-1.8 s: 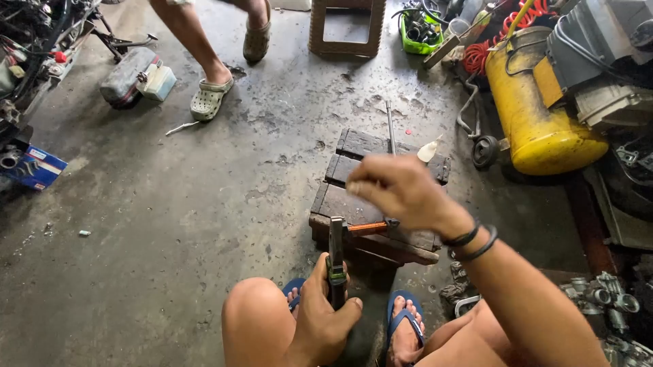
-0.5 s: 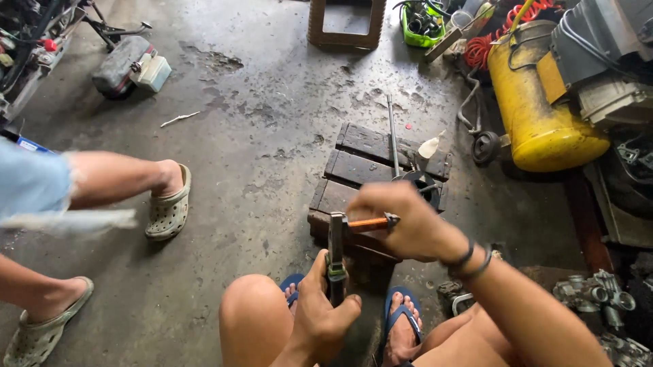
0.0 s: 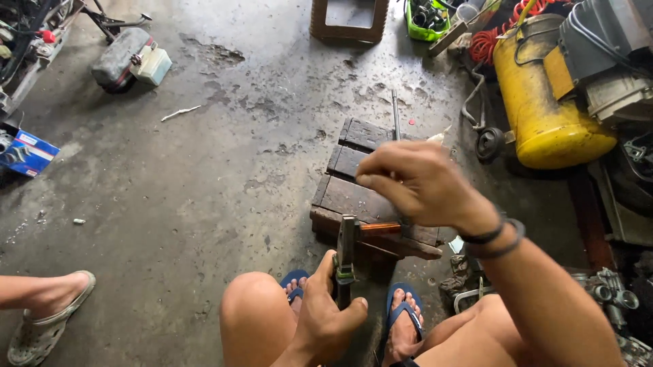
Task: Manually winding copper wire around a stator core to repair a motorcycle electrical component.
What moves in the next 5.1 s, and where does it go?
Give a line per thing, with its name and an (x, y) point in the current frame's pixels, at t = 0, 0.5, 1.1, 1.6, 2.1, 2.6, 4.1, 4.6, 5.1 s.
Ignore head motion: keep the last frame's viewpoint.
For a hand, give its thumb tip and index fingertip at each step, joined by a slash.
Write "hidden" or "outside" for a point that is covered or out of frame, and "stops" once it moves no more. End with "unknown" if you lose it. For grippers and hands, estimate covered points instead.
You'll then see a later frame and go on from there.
black and green pliers: (345, 265) (343, 262) (325, 226) (333, 209) (323, 215) (336, 214) (368, 225) stops
copper-wound stator core: (379, 228) (377, 225) (348, 188) (352, 173) (340, 178) (355, 178) (395, 188) (399, 186) (394, 187)
left hand: (364, 295)/(359, 280) (361, 293)/(354, 281) (348, 257)/(336, 251) (357, 234)/(349, 223) (349, 235)/(341, 228) (362, 238)/(351, 236) (381, 333)/(398, 314) unknown
right hand: (362, 180)/(360, 179) (374, 188)/(369, 197) (357, 253)/(358, 257) (378, 261)/(375, 261) (391, 259)/(407, 217) (372, 273)/(371, 250) (354, 294)/(356, 242) (356, 290)/(358, 239) (353, 287)/(357, 237)

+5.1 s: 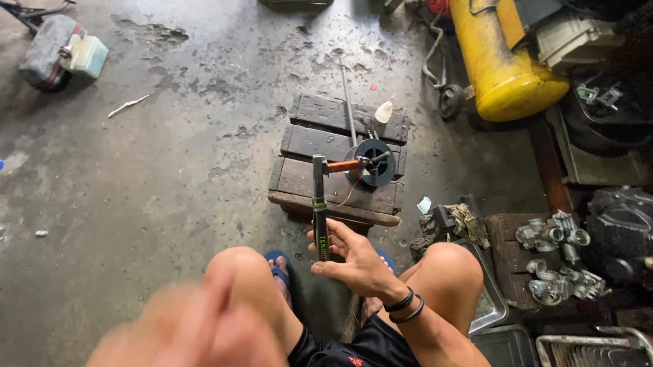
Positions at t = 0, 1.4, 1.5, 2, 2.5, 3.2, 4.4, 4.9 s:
black and green pliers: (319, 204) (301, 191) (302, 182) (287, 155) (272, 156) (279, 175) (258, 225) (276, 261)
copper-wound stator core: (344, 165) (319, 148) (323, 136) (317, 106) (307, 120) (311, 141) (310, 224) (336, 281)
right hand: (312, 270)/(314, 219) (312, 266)/(310, 223) (313, 264)/(308, 231) (337, 221)/(331, 189) (354, 165)/(350, 159) (348, 171)/(346, 163) (353, 170)/(348, 164) (360, 171)/(357, 166)

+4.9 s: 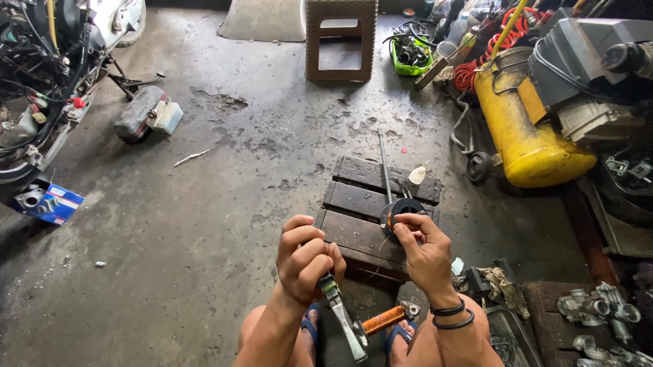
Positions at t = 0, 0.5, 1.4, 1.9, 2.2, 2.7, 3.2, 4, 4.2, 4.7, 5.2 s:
black and green pliers: (333, 296) (338, 289) (341, 295) (337, 295) (335, 293) (332, 295) (335, 296) (338, 297) (338, 296) (339, 297) (330, 283)
copper-wound stator core: (385, 319) (393, 316) (398, 319) (396, 320) (391, 323) (386, 327) (389, 328) (391, 329) (392, 329) (393, 328) (378, 300)
right hand: (399, 226)/(396, 221) (399, 226)/(398, 218) (397, 227)/(394, 222) (397, 227)/(393, 222) (396, 230)/(392, 224) (378, 314)/(364, 304) (380, 298)/(364, 297) (367, 305)/(364, 302) (366, 304)/(363, 299) (364, 296)/(363, 292) (352, 286)/(348, 284)

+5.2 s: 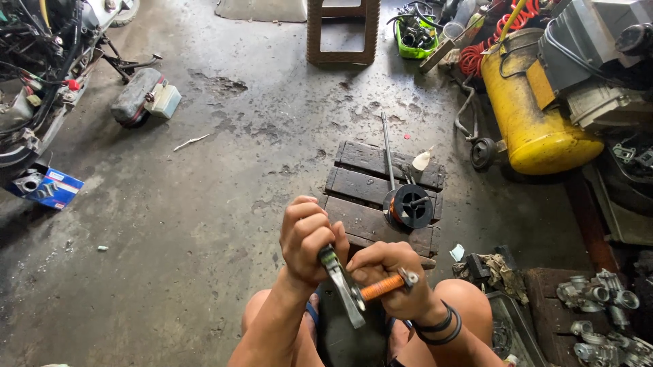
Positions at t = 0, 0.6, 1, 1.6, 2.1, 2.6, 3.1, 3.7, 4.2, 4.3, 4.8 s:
black and green pliers: (334, 269) (324, 221) (325, 227) (332, 238) (336, 245) (328, 237) (328, 234) stops
copper-wound stator core: (383, 286) (356, 203) (359, 208) (363, 221) (377, 229) (364, 216) (364, 211) (361, 208) (351, 209) (363, 213) (364, 207)
left hand: (339, 227)/(329, 238) (333, 218)/(325, 214) (335, 225)/(326, 219) (342, 239)/(334, 230) (347, 247)/(337, 235) (339, 235)/(332, 235) stops
right hand: (355, 272)/(351, 270) (368, 254)/(372, 248) (368, 264)/(369, 253) (368, 222)/(361, 207) (359, 195)/(360, 190) (344, 226)/(342, 222) (364, 239)/(361, 225) (345, 235)/(347, 236) (362, 216)/(356, 203) (353, 191)/(354, 186) (348, 235)/(351, 237)

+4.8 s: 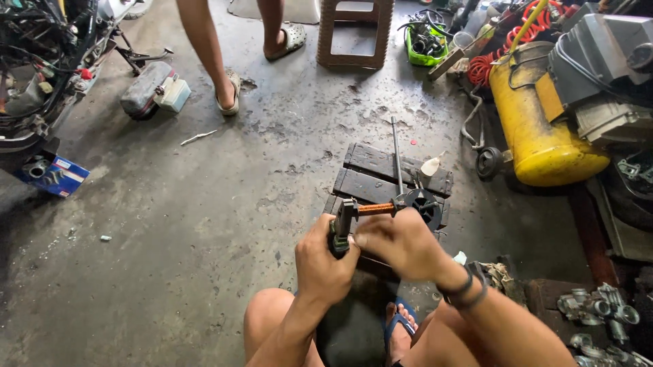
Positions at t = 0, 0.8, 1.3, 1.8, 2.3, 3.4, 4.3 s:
black and green pliers: (342, 230) (341, 235) (345, 237) (345, 234) (349, 241) (350, 239) (355, 238)
copper-wound stator core: (377, 209) (377, 213) (377, 217) (377, 214) (389, 221) stops
left hand: (349, 237)/(340, 238) (350, 242)/(340, 239) (350, 246)/(342, 243) (351, 244)/(342, 242) (355, 250)/(346, 245) (354, 250)/(343, 251) (360, 252)/(347, 252)
right hand: (361, 237)/(364, 238) (368, 228)/(363, 229) (384, 205)/(385, 200) (380, 203)/(384, 196) (379, 190)/(385, 186) (381, 194)/(384, 193) (390, 197)/(392, 196)

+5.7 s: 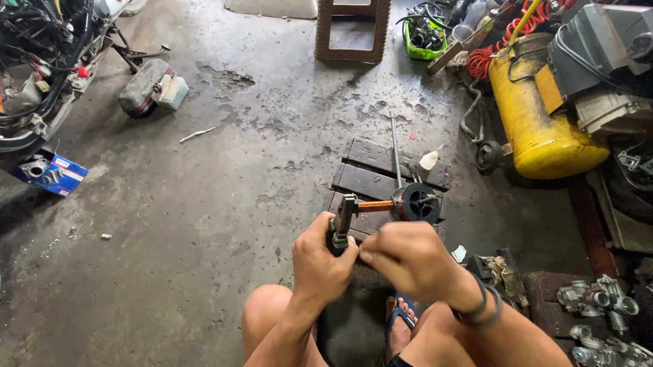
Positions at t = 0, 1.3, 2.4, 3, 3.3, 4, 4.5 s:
black and green pliers: (341, 227) (349, 240) (345, 231) (346, 229) (343, 228) (351, 233) (340, 225)
copper-wound stator core: (375, 206) (387, 222) (381, 211) (381, 210) (377, 207) (386, 217) (370, 203)
right hand: (364, 250)/(364, 251) (371, 181)/(375, 179) (371, 194)/(369, 192) (388, 185)/(377, 185) (363, 193)/(358, 191) (373, 189)/(371, 187) (367, 256)/(357, 246)

